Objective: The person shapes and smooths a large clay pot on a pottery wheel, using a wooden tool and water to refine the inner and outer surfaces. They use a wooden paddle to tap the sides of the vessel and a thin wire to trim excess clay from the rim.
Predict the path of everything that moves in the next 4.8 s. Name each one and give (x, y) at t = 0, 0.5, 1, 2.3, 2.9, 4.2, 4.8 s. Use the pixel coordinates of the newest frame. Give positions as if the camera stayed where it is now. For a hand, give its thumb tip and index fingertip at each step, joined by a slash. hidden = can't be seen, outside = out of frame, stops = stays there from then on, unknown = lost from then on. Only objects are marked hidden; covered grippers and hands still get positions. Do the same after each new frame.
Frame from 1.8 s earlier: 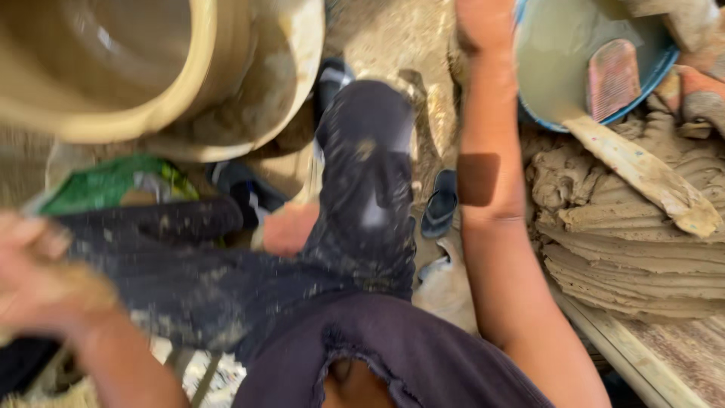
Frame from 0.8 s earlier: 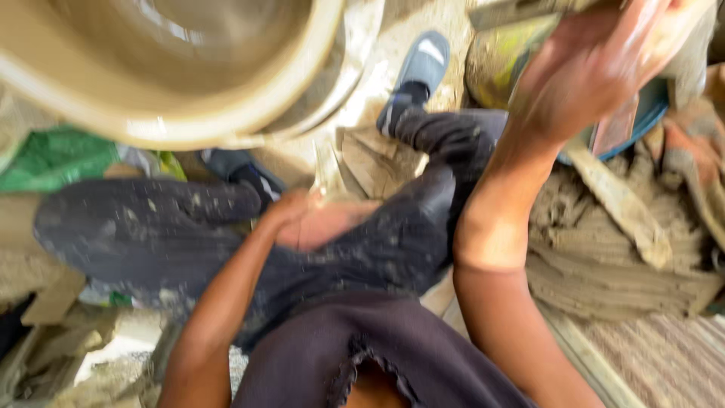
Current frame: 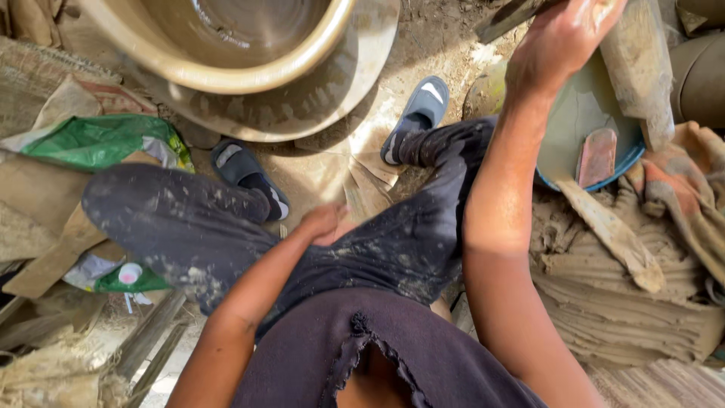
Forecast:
wide wooden paddle: (639, 66) (639, 66) (639, 66) (639, 66) (639, 66) (639, 66) (656, 54)
thin flat wooden slat: (510, 18) (642, 144) (564, 70) (544, 75) stops
large wet clay pot: (221, 28) (221, 28) (221, 28) outside outside outside outside
round pottery wheel: (266, 62) (266, 62) (266, 62) (241, 1) stops
left hand: (346, 210)/(340, 213) (288, 147)/(280, 139) (265, 165)/(256, 157) (230, 118)/(229, 122) (232, 111)/(230, 109) (89, 109)/(53, 96) outside
right hand: outside (706, 39)/outside (552, 66)/(563, 45) (571, 146)/(579, 134) (602, 187)/(612, 174) (620, 98)/(674, 71) (642, 105)/(704, 53)

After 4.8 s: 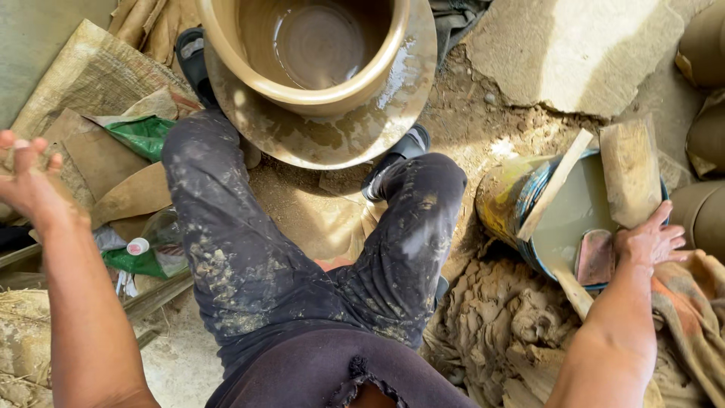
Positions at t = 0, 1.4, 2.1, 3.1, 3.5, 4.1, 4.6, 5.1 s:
wide wooden paddle: (630, 176) (501, 235) (492, 231) (315, 103) (346, 61) (429, 96) (367, 64) (367, 55)
round anvil stone: (250, 154) hidden hidden (172, 65) (282, 22) outside hidden hidden
large wet clay pot: (308, 43) (308, 43) (308, 43) (308, 43) (308, 43) (308, 43) outside outside
left hand: (26, 147)/(5, 135) (269, 158)/(256, 152) (269, 164)/(254, 168) (175, 26)/(248, 1) outside outside (331, 20)/(332, 40) (343, 36)/(346, 47)
right hand: (628, 226)/(684, 196) (504, 240)/(519, 233) (494, 253)/(488, 253) (408, 176)/(408, 112) (399, 154)/(412, 98) (369, 123)/(408, 107) (342, 119)/(384, 87) (331, 118)/(372, 82)

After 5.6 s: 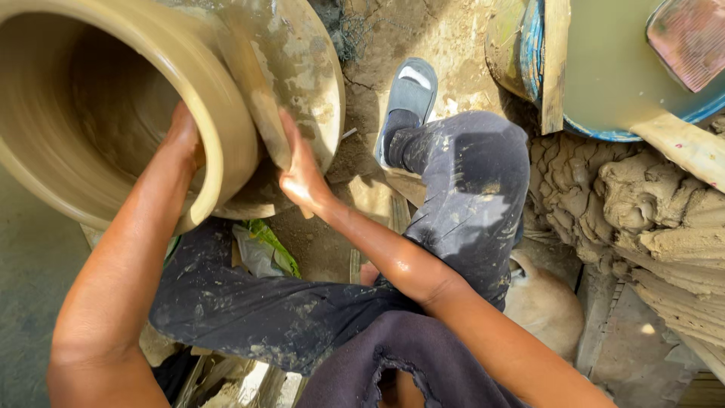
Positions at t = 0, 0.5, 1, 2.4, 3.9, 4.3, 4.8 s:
wide wooden paddle: (258, 96) (303, 86) (292, 93) (291, 88) (328, 83) (258, 88) (317, 91)
large wet clay pot: (119, 111) (137, 127) (138, 126) (149, 122) (156, 122) (152, 117) (162, 122)
left hand: (202, 84)/(224, 90) (215, 93)/(228, 88) (231, 100)/(244, 101) (217, 99)/(232, 100) (222, 98)/(237, 105) (236, 100)/(249, 103) (242, 95)/(249, 92)
right hand: (287, 163)/(296, 105) (286, 161)/(296, 105) (287, 164)/(303, 109) (290, 160)/(304, 106) (293, 164)/(315, 108) (291, 168)/(292, 101) (293, 168)/(302, 108)

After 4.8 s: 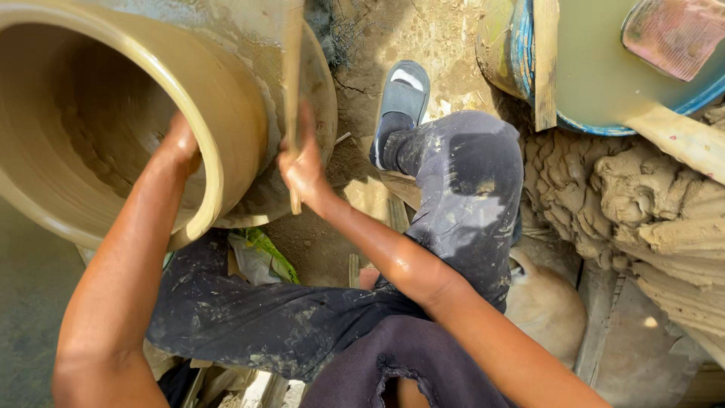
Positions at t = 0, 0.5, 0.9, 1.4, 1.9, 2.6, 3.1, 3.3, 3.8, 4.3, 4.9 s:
wide wooden paddle: (292, 79) (275, 78) (253, 85) (283, 68) (262, 81) (248, 74) (259, 81) (274, 72) (276, 63) (241, 82) (311, 55)
large wet clay pot: (127, 122) (121, 122) (114, 116) (114, 121) (120, 121) (107, 107) (109, 118) (97, 109) (106, 112) (114, 114) (195, 83)
left hand: (212, 87)/(220, 82) (205, 87)/(221, 94) (200, 86)/(216, 87) (190, 77)/(209, 81) (202, 84)/(213, 83) (223, 94)/(233, 89) (238, 94)/(243, 91) (222, 84)/(232, 82) (222, 95)/(227, 90) (233, 99)/(240, 99) (40, 67)/(76, 66)
right hand: (274, 163)/(277, 99) (275, 151)/(290, 94) (271, 153)/(278, 95) (281, 155)/(286, 94) (273, 154)/(280, 97) (270, 154)/(276, 92) (275, 147)/(281, 93) (268, 155)/(278, 100) (276, 149)/(291, 96) (271, 166)/(271, 97) (289, 148)/(312, 90)

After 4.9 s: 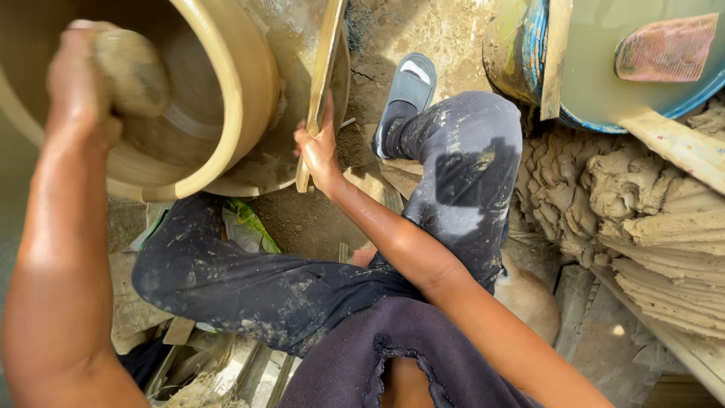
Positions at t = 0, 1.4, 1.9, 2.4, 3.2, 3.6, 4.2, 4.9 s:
wide wooden paddle: (325, 62) outside outside outside outside outside outside outside
left hand: (86, 39)/(116, 44) (254, 264)/(258, 252) (249, 270)/(247, 262) (321, 252)/(314, 251) (327, 248)/(314, 253) (304, 266)/(295, 273) (313, 282)/(308, 282) (276, 267)/(276, 265)
right hand: (298, 143)/(324, 92) outside outside outside (652, 13)/outside outside outside outside

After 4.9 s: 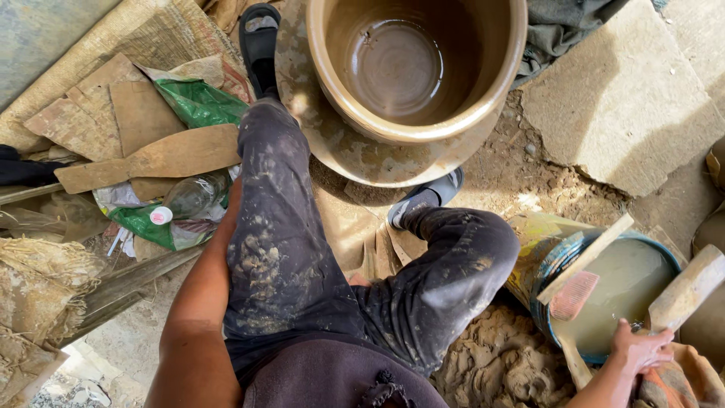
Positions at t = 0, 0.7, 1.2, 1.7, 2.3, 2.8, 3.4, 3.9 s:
wide wooden paddle: (687, 291) (665, 303) stops
thin flat wooden slat: (585, 258) (585, 258) (585, 258) (585, 258) (585, 258) (585, 258) (496, 226) (486, 220)
cutting wire with stick handles: hidden outside outside (153, 14) (285, 168) (353, 225) (385, 224) (385, 231)
left hand: (262, 179)/(259, 177) outside outside (126, 5)/(131, 3) (261, 148)/(274, 141) (339, 218)/(347, 214) (369, 232)/(371, 228) (376, 233)/(375, 228)

